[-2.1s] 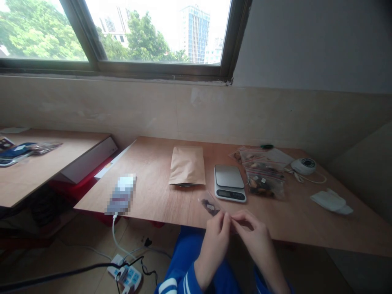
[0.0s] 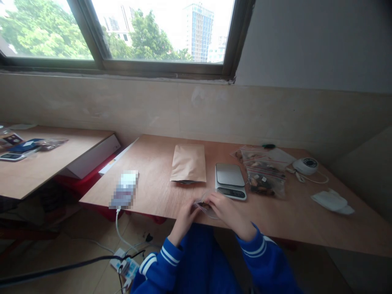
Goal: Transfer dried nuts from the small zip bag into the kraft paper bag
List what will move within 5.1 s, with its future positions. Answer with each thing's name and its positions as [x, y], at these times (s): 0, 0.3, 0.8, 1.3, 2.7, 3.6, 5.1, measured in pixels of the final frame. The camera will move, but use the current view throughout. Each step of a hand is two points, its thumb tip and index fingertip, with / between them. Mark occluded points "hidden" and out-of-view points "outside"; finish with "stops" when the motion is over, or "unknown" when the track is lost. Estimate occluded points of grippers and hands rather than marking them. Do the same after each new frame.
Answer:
small clear zip bag: [206, 207] [203, 208] [204, 209] [205, 208] [204, 205] [197, 198] [201, 190]
kraft paper bag with red label: [188, 163] [188, 163] [188, 163] [188, 163] [193, 174] [189, 171] [189, 171]
left hand: [201, 206]/[203, 202] [200, 209]/[201, 203] [200, 208]/[201, 206] [195, 206]/[201, 203] [195, 153]/[195, 153] [192, 196]/[195, 180] [196, 190]/[200, 186]
right hand: [211, 204]/[205, 206] [204, 208]/[204, 205] [208, 205]/[206, 201] [209, 206]/[207, 201] [201, 203]/[198, 197] [197, 197]/[192, 197] [193, 151]/[190, 144]

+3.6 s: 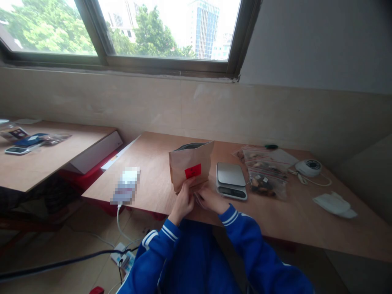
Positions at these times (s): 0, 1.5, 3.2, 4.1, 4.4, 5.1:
small clear zip bag: [197, 197] [201, 190] [200, 194] [206, 190] [207, 193] [154, 194]
handful of brown dried nuts: hidden hidden hidden [203, 190] [204, 185] [211, 163]
left hand: [193, 194]/[196, 178] [197, 189]/[200, 184] [194, 188]/[195, 189] [194, 195]/[193, 192] [195, 195]/[192, 197] [150, 204]/[146, 206]
right hand: [197, 196]/[193, 195] [195, 150]/[193, 143] unknown

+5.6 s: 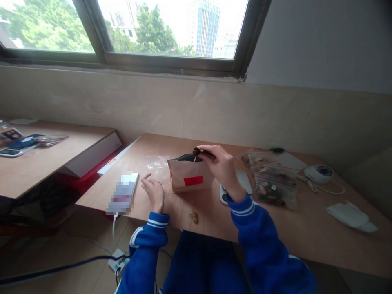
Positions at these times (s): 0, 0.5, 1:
left hand: [152, 182]/[151, 175] [162, 183]/[164, 177] [202, 216]/[200, 195]
right hand: [202, 156]/[197, 152] [199, 156]/[193, 162] [195, 153]/[194, 156]

